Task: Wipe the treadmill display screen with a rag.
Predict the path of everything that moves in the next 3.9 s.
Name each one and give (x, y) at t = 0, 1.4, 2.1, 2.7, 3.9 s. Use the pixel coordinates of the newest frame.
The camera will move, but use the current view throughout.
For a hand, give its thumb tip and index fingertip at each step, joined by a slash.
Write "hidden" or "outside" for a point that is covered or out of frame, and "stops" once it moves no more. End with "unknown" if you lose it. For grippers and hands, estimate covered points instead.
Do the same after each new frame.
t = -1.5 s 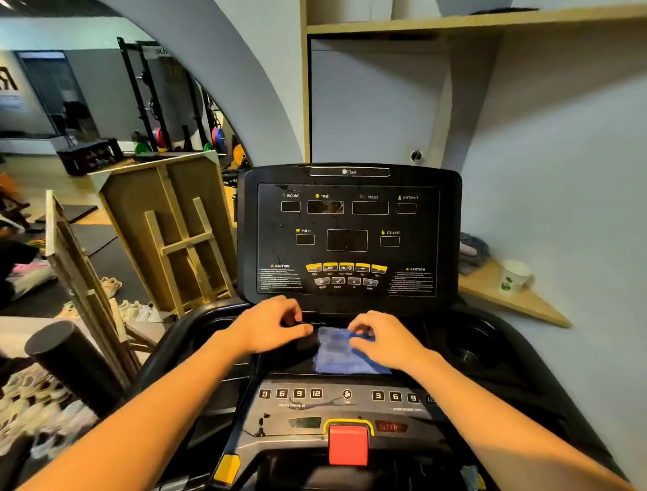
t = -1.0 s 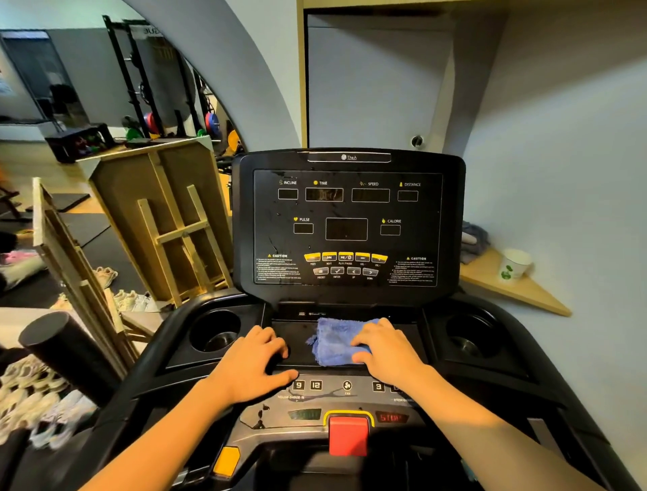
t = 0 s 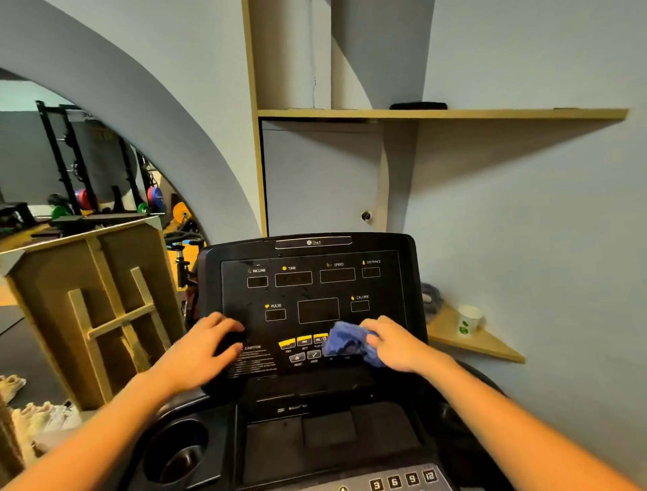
blue cleaning rag: (352, 342) (390, 264) (397, 354) (397, 354) (368, 248)
left hand: (239, 343)/(241, 325) (207, 259)/(203, 245) stops
right hand: (371, 331)/(364, 334) (384, 277)/(385, 252) (395, 368)/(390, 340) (390, 370)/(389, 333) (358, 251)/(371, 230)

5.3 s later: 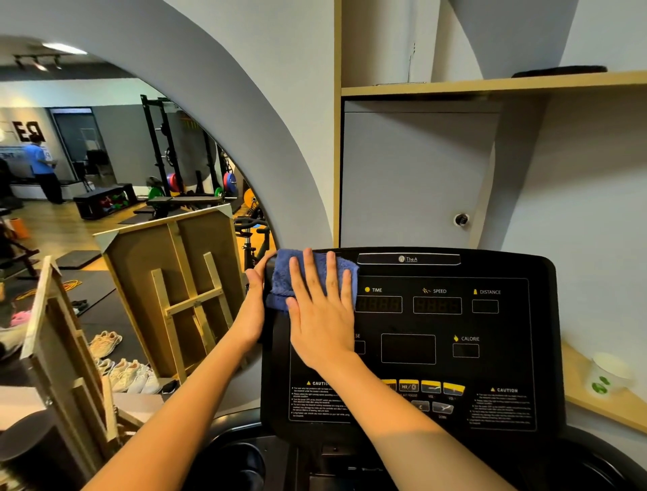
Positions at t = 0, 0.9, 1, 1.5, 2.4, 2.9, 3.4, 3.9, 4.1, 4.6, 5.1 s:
blue cleaning rag: (311, 280) (297, 344) (294, 361) (303, 417) (357, 425) (432, 430) (478, 430) (479, 390) (479, 332) (467, 277) (378, 273)
left hand: (251, 269)/(275, 257) (268, 270)/(281, 258) (270, 271)/(283, 257) (271, 271)/(275, 255) (267, 271)/(275, 256) (275, 273)/(273, 254) (271, 283)/(286, 278) (270, 296)/(287, 290) (270, 297)/(288, 292) (270, 298)/(282, 287) (268, 297)/(288, 293)
right hand: (292, 297)/(302, 258) (267, 375)/(273, 329) (266, 392)/(272, 343) (279, 461)/(287, 401) (350, 476)/(353, 414) (434, 476)/(432, 422) (484, 462)/(477, 419) (475, 400)/(471, 360) (473, 343)/(476, 306) (452, 288)/(469, 258) (359, 288)/(372, 252)

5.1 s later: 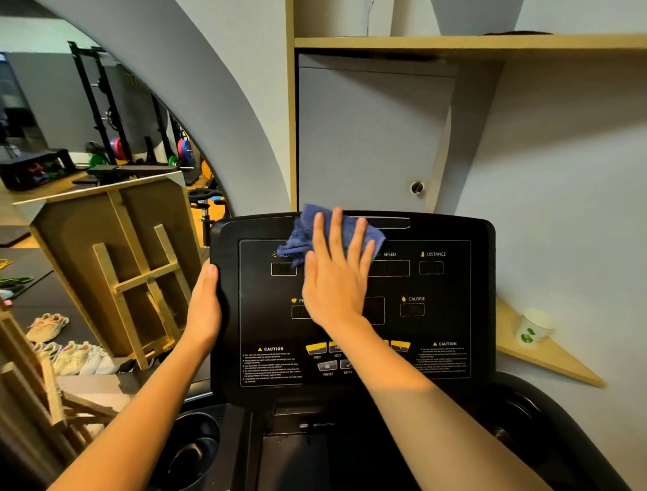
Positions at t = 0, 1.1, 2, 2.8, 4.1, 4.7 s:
blue cleaning rag: (330, 237) (310, 342) (375, 343) (328, 263) (308, 377) (364, 387)
right hand: (310, 252)/(323, 216) (304, 368)/(301, 323) (374, 363)/(366, 319) (312, 285)/(321, 246) (306, 397)/(297, 363) (368, 409)/(351, 373)

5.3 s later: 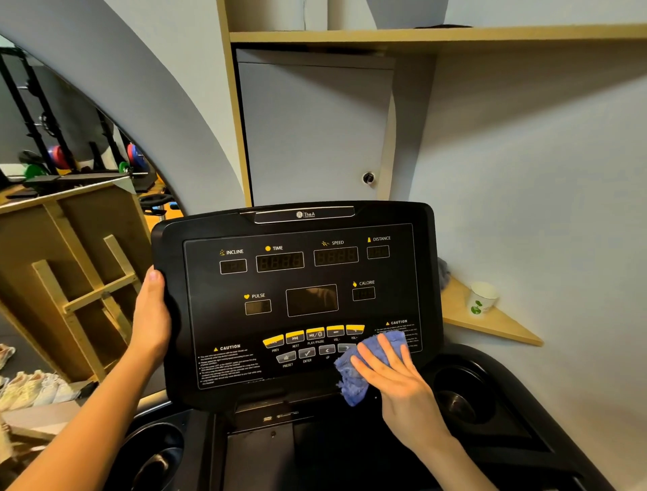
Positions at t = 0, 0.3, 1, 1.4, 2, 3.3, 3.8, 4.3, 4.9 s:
blue cleaning rag: (369, 364) (397, 360) (412, 292) (409, 227) (370, 218) (184, 264) (190, 313) (199, 371) (223, 390)
left hand: (158, 271)/(179, 264) (155, 271)/(177, 264) (154, 269)/(176, 265) (163, 273)/(182, 265) (160, 272)/(176, 259) (131, 262)/(173, 260) (154, 268)/(189, 282) (159, 274)/(183, 275) (161, 276)/(185, 277)
right hand: (372, 378)/(359, 349) (403, 390)/(387, 342) (424, 310)/(405, 278) (420, 253)/(406, 212) (344, 224)/(372, 197) (163, 293)/(158, 251) (162, 349)/(162, 302) (181, 406)/(175, 362) (220, 426)/(211, 385)

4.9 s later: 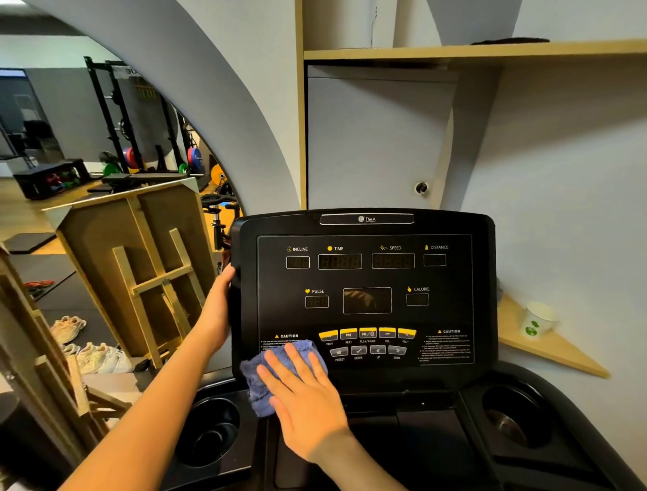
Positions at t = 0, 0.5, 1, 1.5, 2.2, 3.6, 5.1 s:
blue cleaning rag: (280, 375) (312, 370) (381, 368) (416, 365) (424, 313) (304, 253) (388, 303)
left hand: (237, 265)/(254, 268) (237, 268)/(249, 264) (239, 269)/(246, 264) (241, 272)/(251, 263) (243, 272)/(248, 259) (244, 269)/(245, 257) (242, 267)/(238, 260)
right hand: (277, 407)/(270, 369) (312, 400)/(303, 366) (385, 389)/(372, 361) (424, 389)/(407, 356) (430, 329)/(415, 295) (287, 272)/(302, 236) (384, 323)/(382, 289)

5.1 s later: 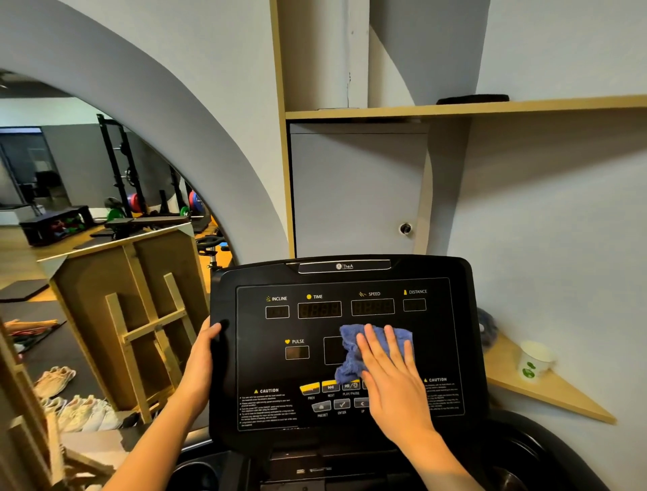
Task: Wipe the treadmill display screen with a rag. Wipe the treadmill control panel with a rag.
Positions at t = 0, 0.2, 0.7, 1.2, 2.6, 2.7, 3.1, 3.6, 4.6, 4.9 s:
blue cleaning rag: (371, 351) (370, 333) (322, 326) (330, 380) outside outside outside outside outside outside
left hand: (220, 320)/(220, 310) (219, 321)/(224, 312) (230, 348)/(213, 324) (234, 422)/(211, 379) outside outside outside outside outside outside
right hand: (367, 374)/(364, 336) (362, 347)/(362, 318) (310, 349)/(303, 316) (336, 395)/(316, 375) outside outside outside outside outside outside

